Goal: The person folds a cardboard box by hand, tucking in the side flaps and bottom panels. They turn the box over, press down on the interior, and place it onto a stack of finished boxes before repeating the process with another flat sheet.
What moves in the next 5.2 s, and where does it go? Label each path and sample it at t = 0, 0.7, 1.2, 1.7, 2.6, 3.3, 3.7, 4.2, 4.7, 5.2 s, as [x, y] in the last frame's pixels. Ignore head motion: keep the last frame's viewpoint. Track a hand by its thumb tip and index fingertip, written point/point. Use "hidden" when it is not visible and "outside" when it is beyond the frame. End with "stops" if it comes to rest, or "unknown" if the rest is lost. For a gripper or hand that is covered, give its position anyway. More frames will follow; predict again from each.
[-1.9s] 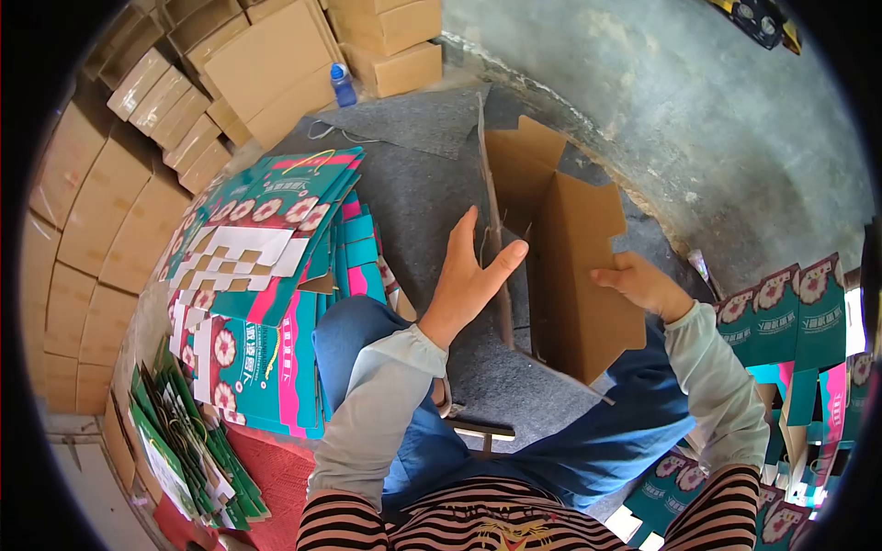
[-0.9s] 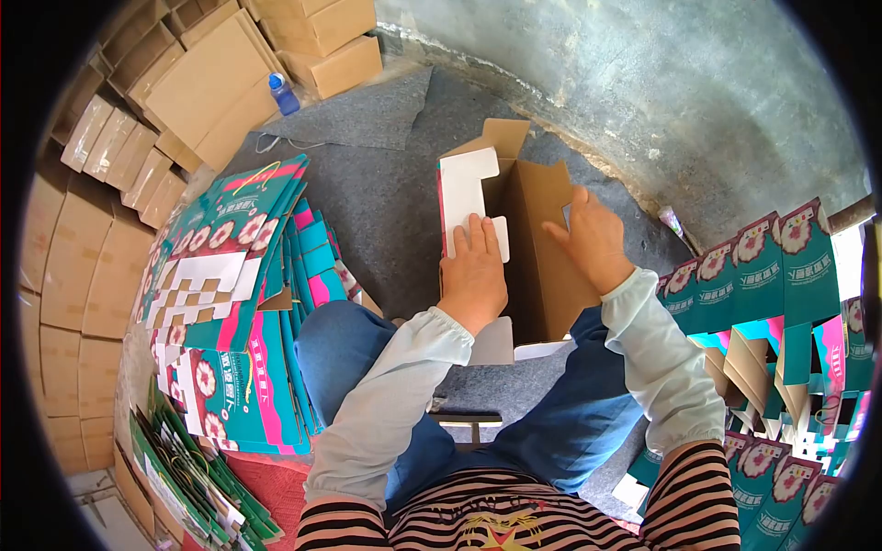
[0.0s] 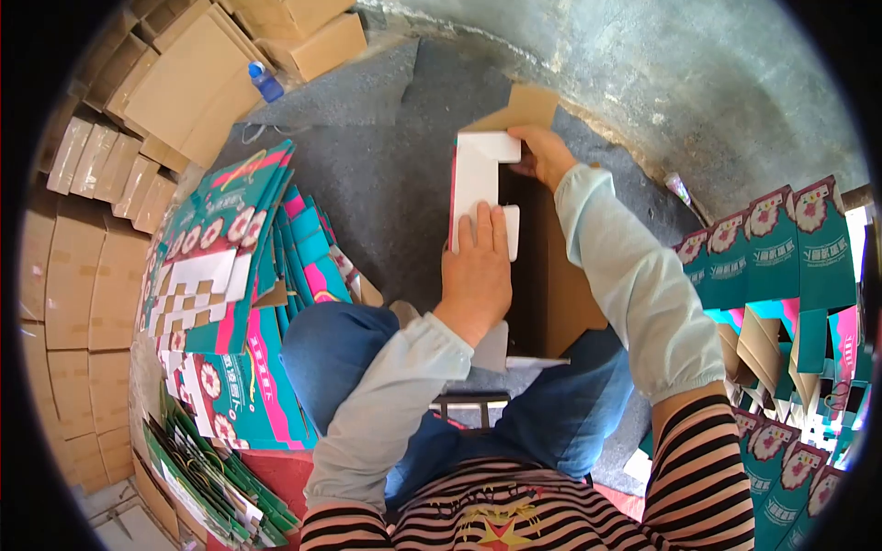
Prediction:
teal and pink cardboard gift box: [521, 231] [525, 245] [524, 230] [532, 236] [536, 248] [523, 237] [507, 231] [509, 230] [518, 230] [509, 234]
left hand: [493, 262]/[491, 208] [494, 251]/[494, 195] [482, 259]/[493, 208] [502, 277]/[505, 237] [532, 329]/[533, 293] [496, 323]/[502, 296] [477, 280]/[442, 245] [501, 297]/[484, 255] [514, 300]/[497, 259] [395, 232]/[428, 237]
right hand: [508, 126]/[505, 128] [547, 391]/[532, 371] [536, 351]/[543, 337] [537, 338]/[547, 323] [542, 174]/[540, 164] [609, 199]/[613, 207] [588, 227]/[598, 193] [569, 258]/[555, 212] [576, 258]/[571, 221] [585, 152]/[568, 169]

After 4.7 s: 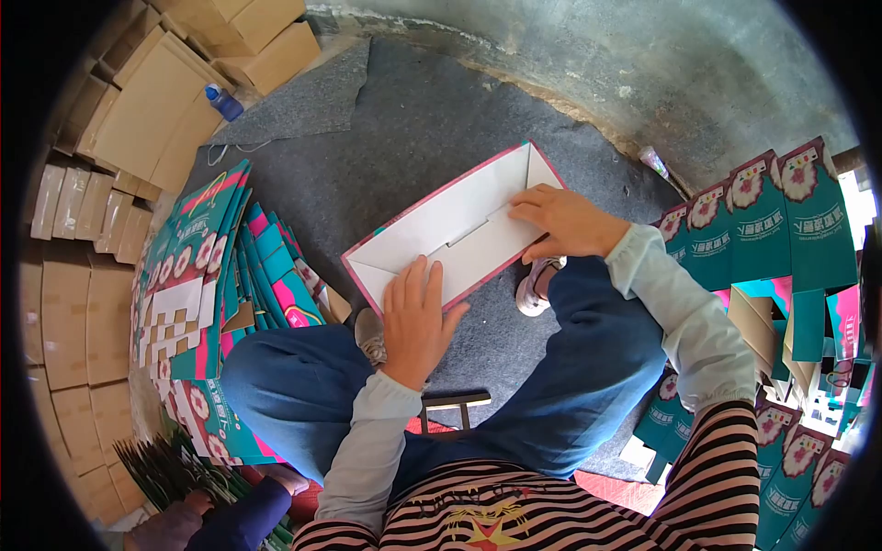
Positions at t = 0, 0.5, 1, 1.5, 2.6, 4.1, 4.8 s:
teal and pink cardboard gift box: [455, 231] [456, 234] [433, 195] [447, 237] [447, 245] [460, 255] [445, 252]
left hand: [457, 306]/[433, 266] [337, 246]/[375, 245] [312, 270]/[333, 256] [371, 271]/[358, 259] [420, 281]/[387, 272] [388, 305]/[371, 279] [417, 300]/[405, 257]
right hand: [525, 253]/[516, 214] [533, 135]/[518, 155] [553, 155]/[533, 170] [533, 184]/[523, 193] [500, 199]/[496, 186] [535, 211]/[533, 186] [493, 231]/[471, 197]

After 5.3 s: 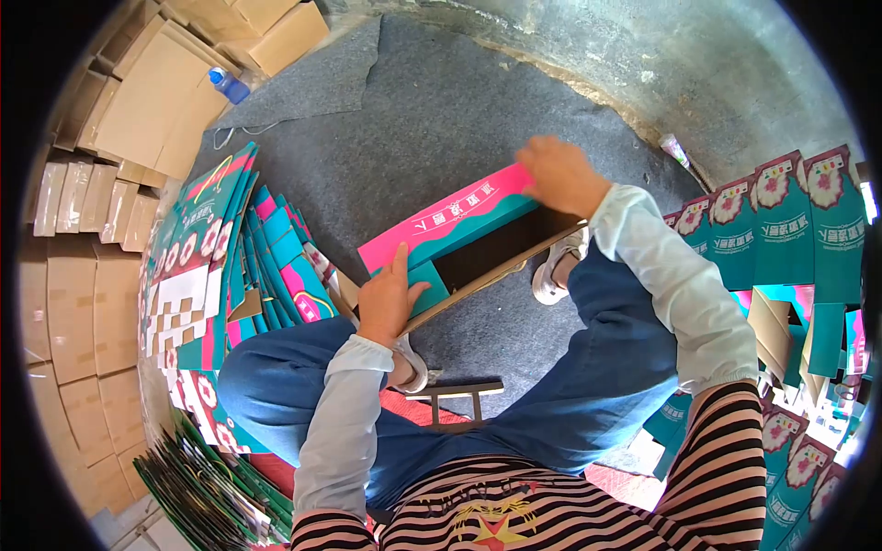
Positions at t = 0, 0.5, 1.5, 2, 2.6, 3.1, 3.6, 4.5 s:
teal and pink cardboard gift box: [466, 241] [467, 240] [467, 238] [717, 106] hidden hidden hidden hidden
left hand: [426, 285]/[402, 241] [424, 287]/[401, 244] [402, 280]/[380, 270] [537, 137]/[472, 77] unknown
right hand: [527, 194]/[525, 161] [534, 230]/[545, 222] [540, 220]/[551, 188] unknown

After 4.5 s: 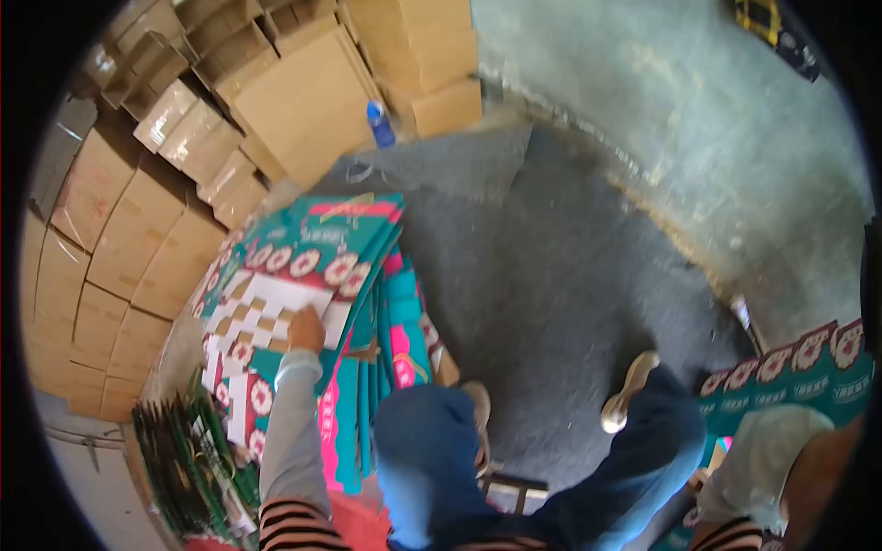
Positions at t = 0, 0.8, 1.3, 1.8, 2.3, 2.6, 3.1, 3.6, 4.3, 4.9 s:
teal and pink cardboard gift box: [300, 275] [396, 323] [544, 332] [609, 399] [627, 366] [605, 362] [600, 361] [610, 367] [614, 363] [612, 358]
left hand: [313, 317]/[311, 310] [486, 384]/[486, 361] [503, 417]/[497, 396] [585, 423]/[580, 383] [637, 343]/[630, 336] [600, 342]/[594, 332] [577, 392]/[599, 333] [588, 375]/[599, 325] [590, 390]/[596, 341] [601, 442]/[600, 406]
right hand: [753, 407]/[809, 282] [469, 356]/[460, 337] [648, 378]/[637, 367] [729, 365]/[712, 341] [683, 423]/[676, 341] [643, 369]/[647, 348] [646, 327]/[644, 317] [633, 436]/[644, 411] [631, 440]/[636, 430] [629, 299]/[656, 258]

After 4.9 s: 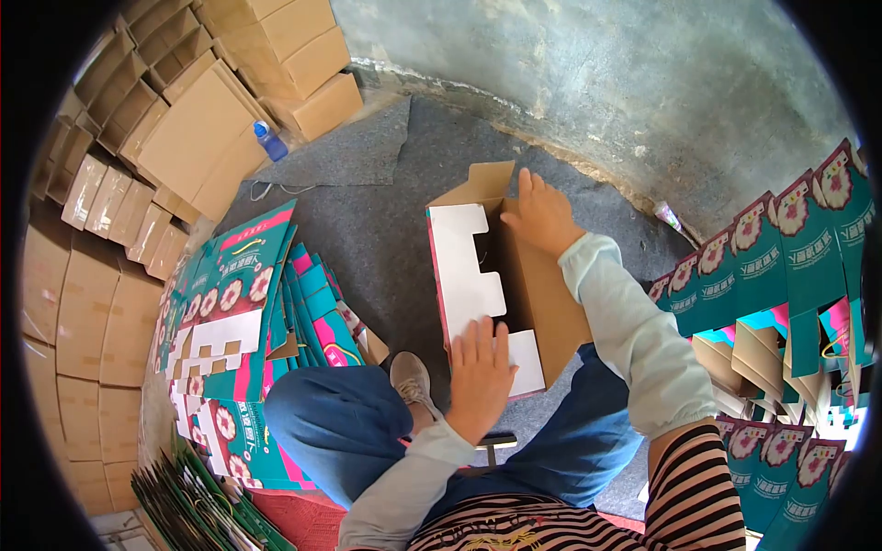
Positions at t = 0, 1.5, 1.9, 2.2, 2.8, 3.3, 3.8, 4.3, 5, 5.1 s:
teal and pink cardboard gift box: [503, 282] [471, 287] [470, 289] [469, 293] [471, 295] [462, 244] [489, 309] [487, 314] stops
left hand: [518, 369]/[501, 332] [463, 348]/[439, 317] [472, 352]/[454, 319] [473, 354]/[455, 323] [371, 315]/[401, 312] [364, 327]/[376, 314] [394, 337]/[408, 335] [383, 315]/[386, 304] [388, 321]/[385, 312] [389, 320]/[385, 312]
right hand: [504, 221]/[522, 174] [536, 297]/[517, 251] [531, 307]/[511, 265] [529, 308]/[515, 271] [535, 200]/[523, 224] [569, 214]/[554, 229] [561, 232]/[542, 250] [530, 240]/[532, 227] [405, 321]/[402, 316] [402, 322]/[401, 314]

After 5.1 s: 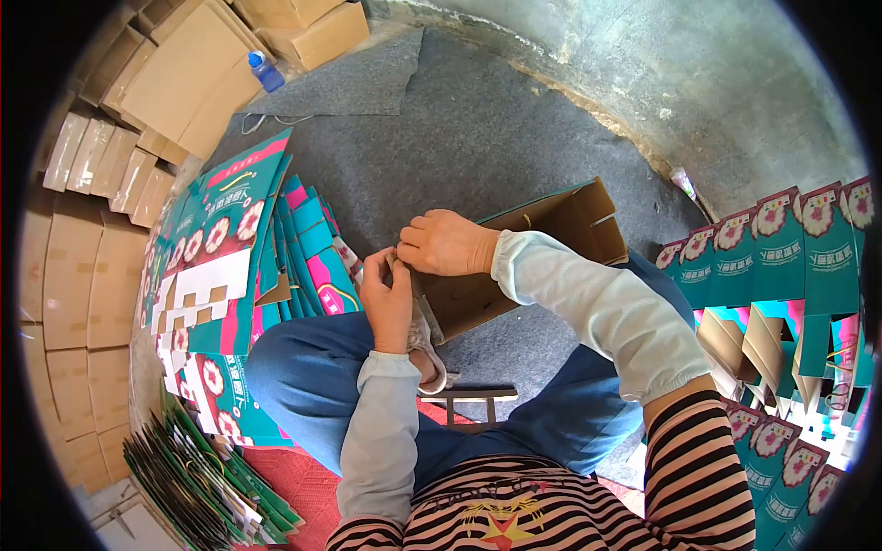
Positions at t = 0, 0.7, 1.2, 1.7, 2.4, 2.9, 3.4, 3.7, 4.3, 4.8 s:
teal and pink cardboard gift box: [513, 262] [492, 265] [523, 256] [522, 255] [512, 252] [511, 256] [505, 261] [513, 259] stops
left hand: [399, 260]/[394, 251] [405, 269]/[387, 247] [407, 255]/[399, 260] [415, 240]/[395, 249] [418, 229]/[410, 238] [412, 253]/[408, 237] [446, 266]/[407, 246] [439, 265]/[406, 243] [421, 269]/[396, 215] [422, 276]/[418, 237]
right hand: [414, 262]/[413, 254] [496, 233]/[482, 205] [608, 204]/[610, 192] [595, 191]/[597, 187] [563, 208]/[555, 215] [571, 218]/[559, 208] [556, 246]/[574, 210] [572, 239]/[584, 215] [596, 219]/[604, 214] [601, 211]/[601, 216]

